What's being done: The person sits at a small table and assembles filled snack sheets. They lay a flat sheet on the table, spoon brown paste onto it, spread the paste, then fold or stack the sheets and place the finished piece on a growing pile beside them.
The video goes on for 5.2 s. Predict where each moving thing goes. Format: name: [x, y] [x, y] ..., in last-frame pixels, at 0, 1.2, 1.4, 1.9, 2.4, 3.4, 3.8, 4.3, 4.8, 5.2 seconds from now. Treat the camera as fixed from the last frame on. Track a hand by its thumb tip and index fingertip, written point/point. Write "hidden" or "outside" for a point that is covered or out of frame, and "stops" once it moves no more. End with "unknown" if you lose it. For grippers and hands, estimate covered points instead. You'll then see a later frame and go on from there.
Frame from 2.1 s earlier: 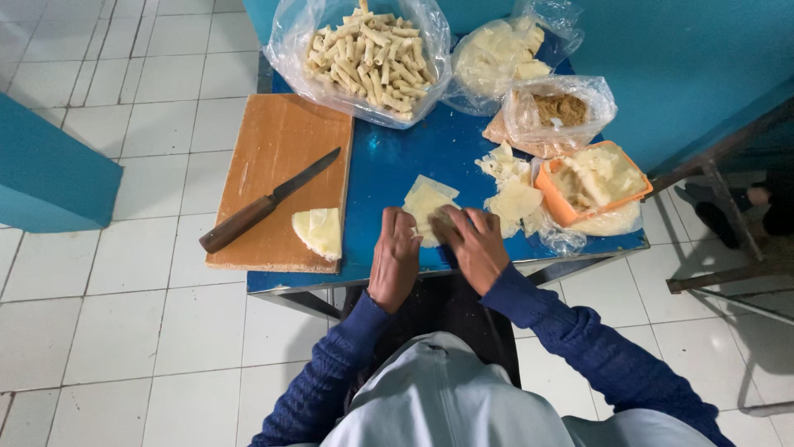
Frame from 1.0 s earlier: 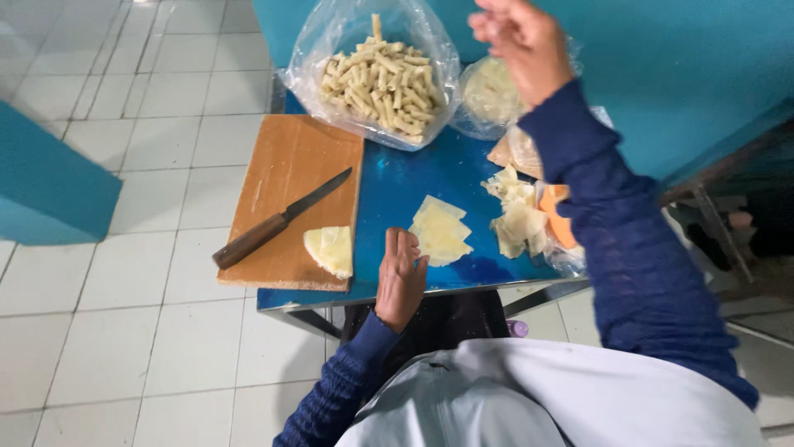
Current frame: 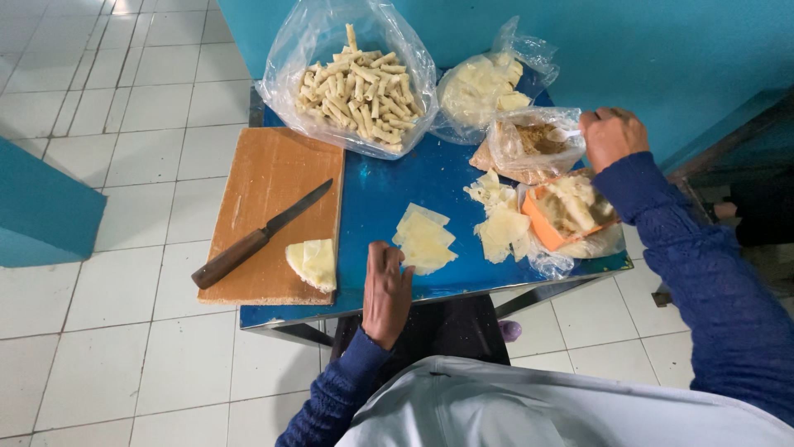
small white plastic spoon: hidden [449, 246] [447, 253] [484, 209] [536, 153] stops
left hand: [409, 269]/[400, 261] [407, 269]/[400, 265] [406, 265]/[403, 266] [414, 264]/[411, 257] [423, 270]/[416, 256] [410, 282]/[403, 257] [405, 269]/[398, 265] [418, 264]/[416, 264] [425, 281]/[424, 261] [419, 252]/[417, 254]
right hand: [587, 123]/[592, 132] [469, 242]/[469, 241] [473, 253]/[471, 247] [519, 222]/[516, 218] [472, 234]/[466, 230] [454, 261]/[447, 244] [456, 264]/[444, 242] [451, 267]/[443, 242] [443, 256]/[439, 239] [441, 252]/[435, 243]

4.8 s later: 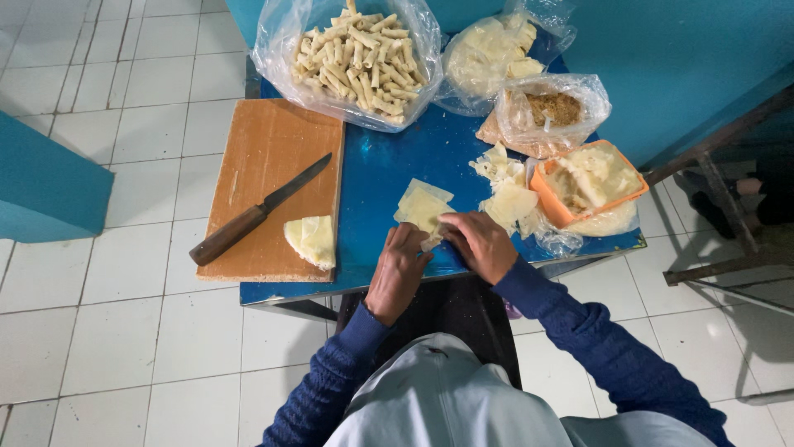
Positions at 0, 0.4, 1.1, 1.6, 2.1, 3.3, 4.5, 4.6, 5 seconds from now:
small white plastic spoon: [547, 125] [547, 125] [547, 125] [547, 125] [547, 125] hidden [576, 106] [579, 112] [573, 112]
left hand: [429, 259]/[428, 238] [423, 229]/[421, 231] [425, 227]/[423, 230] [422, 222]/[419, 225] [417, 242]/[411, 221] [413, 257]/[425, 230] [411, 238]/[397, 231] [409, 238]/[399, 233] [407, 230]/[406, 228]
right hand: [447, 233]/[443, 216] [445, 229]/[440, 220] [439, 235]/[439, 227] [434, 229]/[436, 222] [449, 236]/[435, 217] [424, 30]/outside [598, 101]/[601, 104] [604, 103]/[604, 103] [597, 105]/[595, 110]

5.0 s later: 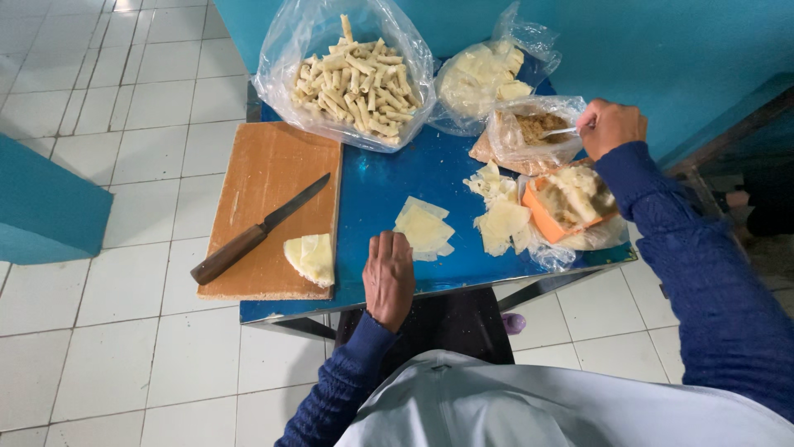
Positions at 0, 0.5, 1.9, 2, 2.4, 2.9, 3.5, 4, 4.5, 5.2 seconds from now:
small white plastic spoon: [562, 130] [570, 127] [464, 243] [483, 215] [509, 180] [538, 141] stops
left hand: [404, 247]/[403, 245] [405, 250]/[401, 241] [400, 243]/[401, 227] [401, 243]/[401, 227] [405, 241]/[408, 229] [407, 243]/[409, 232] [422, 260]/[417, 229] [421, 247]/[423, 239] [416, 234]/[418, 234] [425, 246]/[421, 234]
right hand: [585, 123]/[584, 128] [600, 126]/[607, 130] [494, 258]/[487, 252] [516, 234]/[515, 229] [529, 158]/[522, 147] [452, 245]/[457, 241] [441, 248]/[439, 243] [435, 234]/[437, 230] [434, 245]/[431, 236] [432, 235]/[432, 229]

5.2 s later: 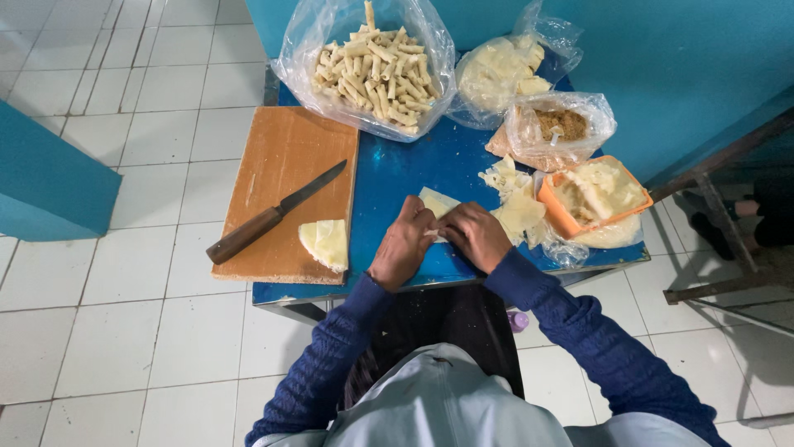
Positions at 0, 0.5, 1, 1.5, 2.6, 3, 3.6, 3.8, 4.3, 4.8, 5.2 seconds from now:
small white plastic spoon: [555, 139] [555, 139] [555, 139] hidden hidden [583, 127] [587, 132] [588, 129] [578, 133] [566, 139] [463, 212]
thin pale pastry sheet: [435, 228] [433, 226] [431, 223] [430, 211] hidden hidden hidden hidden hidden hidden hidden
left hand: [434, 239]/[431, 227] [430, 234]/[428, 222] [421, 232]/[419, 214] [424, 232]/[418, 212] [418, 234]/[411, 219] [418, 233]/[412, 221] [420, 235]/[413, 221] [418, 237]/[405, 229] [418, 234]/[409, 236] [420, 233]/[414, 229] [416, 233]/[410, 226]
right hand: [442, 229]/[441, 223] [444, 229]/[442, 222] [451, 231]/[435, 214] [434, 214]/[423, 186] [548, 146]/[554, 145] [611, 127]/[600, 124] [607, 126]/[601, 133] [610, 129]/[608, 130] [594, 127]/[589, 130] [596, 147]/[586, 144] [491, 209]/[483, 212]

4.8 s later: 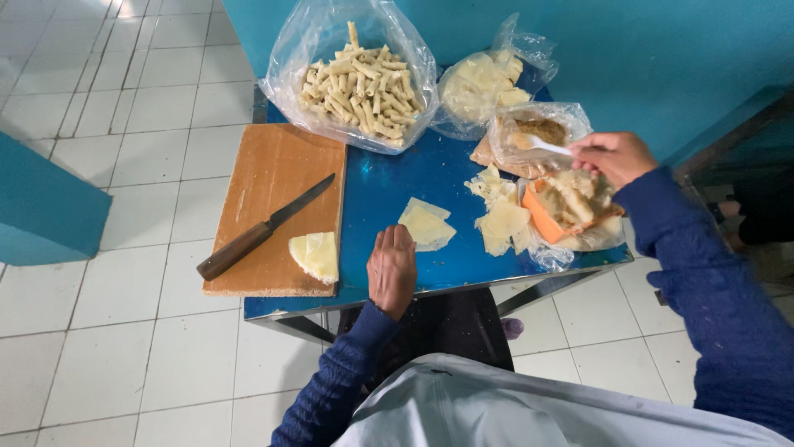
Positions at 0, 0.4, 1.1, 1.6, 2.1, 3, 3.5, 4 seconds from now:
small white plastic spoon: [548, 147] [452, 220] [455, 223] [549, 136] [548, 143] stops
left hand: [411, 243]/[405, 239] [407, 243]/[401, 236] [406, 247]/[401, 224] [411, 239]/[411, 223] [406, 235]/[406, 222] [407, 246]/[401, 218] [410, 246]/[403, 212] [419, 244]/[411, 208]
right hand: [578, 153]/[569, 151] [480, 216]/[472, 220] [486, 219]/[480, 220] [577, 145]/[570, 143] [459, 227]/[461, 225] [449, 236]/[449, 216] [443, 240]/[437, 223] [454, 240]/[437, 211]

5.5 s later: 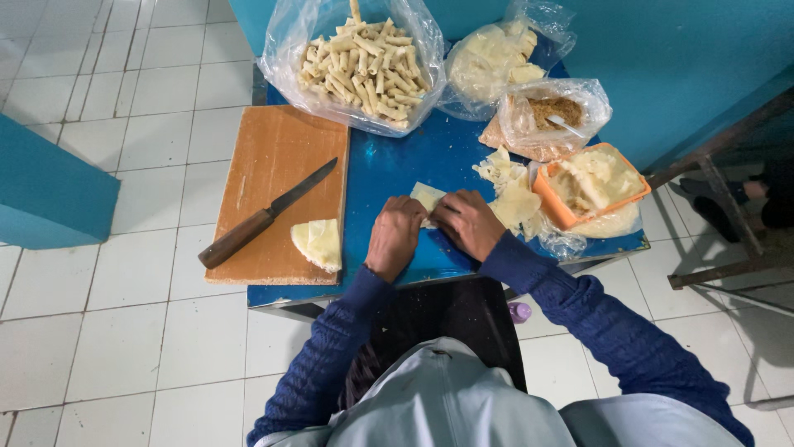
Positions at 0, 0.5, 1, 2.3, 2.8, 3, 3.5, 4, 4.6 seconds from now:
thin pale pastry sheet: [428, 215] [429, 215] [423, 215] [429, 214] [427, 196] [434, 189] hidden hidden hidden
left hand: [422, 213]/[422, 214] [421, 215]/[422, 214] [411, 230]/[417, 218] [421, 215]/[420, 206] [412, 244]/[423, 217] [411, 248]/[423, 216] [413, 246]/[425, 218] [414, 220]/[403, 216] [413, 215]/[412, 208]
right hand: [437, 224]/[434, 216] [435, 214]/[435, 208] [433, 220]/[434, 212] [446, 222]/[433, 207] [440, 193]/[415, 165] [430, 195]/[419, 162] [456, 30]/outside [567, 131]/[575, 130] [576, 118]/[577, 115]

